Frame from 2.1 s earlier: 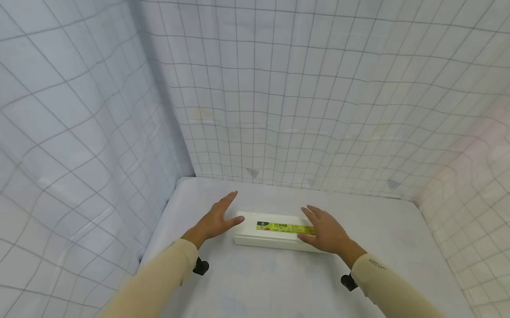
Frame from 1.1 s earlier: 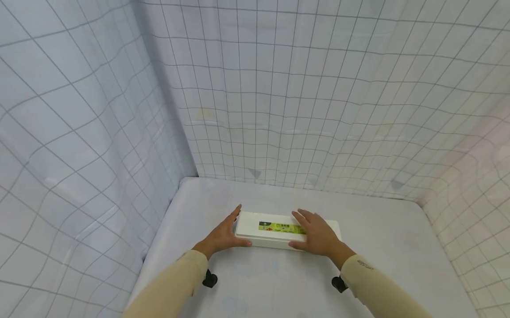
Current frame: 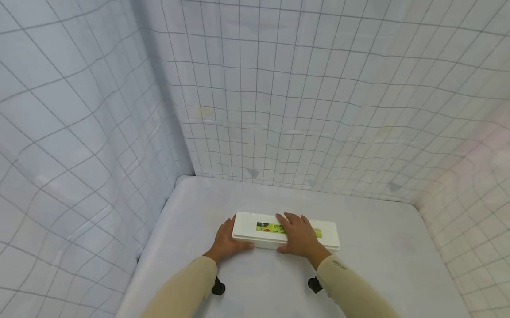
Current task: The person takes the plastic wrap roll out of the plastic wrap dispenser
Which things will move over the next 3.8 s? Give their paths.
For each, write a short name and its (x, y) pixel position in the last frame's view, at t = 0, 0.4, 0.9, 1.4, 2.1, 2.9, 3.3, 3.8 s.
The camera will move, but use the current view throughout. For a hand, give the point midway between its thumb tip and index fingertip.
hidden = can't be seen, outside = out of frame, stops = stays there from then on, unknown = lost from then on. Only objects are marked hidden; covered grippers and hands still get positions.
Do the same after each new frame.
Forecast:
right hand: (269, 232) (269, 231) (269, 231) (269, 231) (270, 228) (270, 227) (270, 226) (269, 220)

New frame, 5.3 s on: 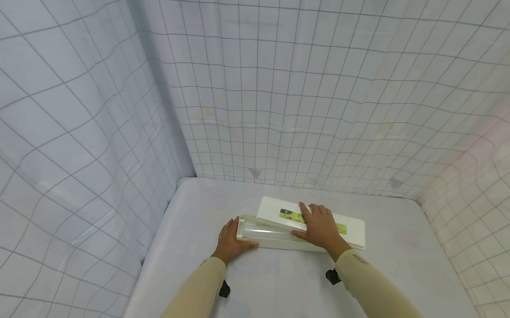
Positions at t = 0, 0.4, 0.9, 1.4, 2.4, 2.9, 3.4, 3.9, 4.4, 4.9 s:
white dispenser lid with green label: (312, 222) (323, 221) (338, 222) (351, 224) (383, 236) (403, 251) (420, 266) (427, 280) stops
right hand: (287, 217) (300, 216) (315, 214) (328, 215) (358, 225) (378, 238) (397, 254) (409, 276) (412, 284) (410, 283)

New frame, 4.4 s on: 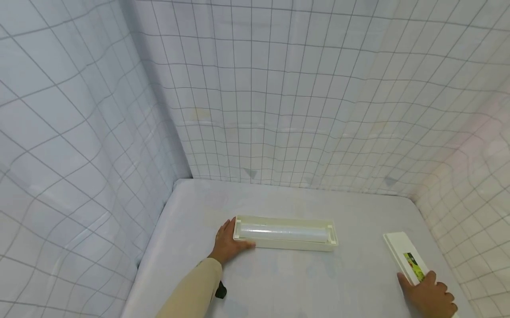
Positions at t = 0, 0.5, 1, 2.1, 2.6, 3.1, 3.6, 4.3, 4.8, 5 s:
right hand: (407, 281) (406, 280) (406, 268) (381, 222) (361, 215) (343, 212) (327, 213) (309, 220) (302, 229) (302, 230)

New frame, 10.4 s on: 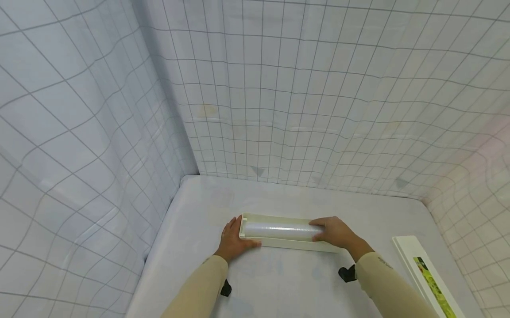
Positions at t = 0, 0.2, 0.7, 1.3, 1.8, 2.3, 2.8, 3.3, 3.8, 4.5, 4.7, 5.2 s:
plastic wrap roll: (290, 230) (290, 229) (291, 222) (296, 218) (302, 213) (312, 206) (325, 204) (337, 204) (348, 209) (360, 215) (364, 216) (365, 222)
right hand: (301, 232) (302, 231) (304, 226) (308, 224) (315, 220) (325, 215) (337, 215) (346, 218) (356, 226) (368, 232) (372, 235) (372, 241)

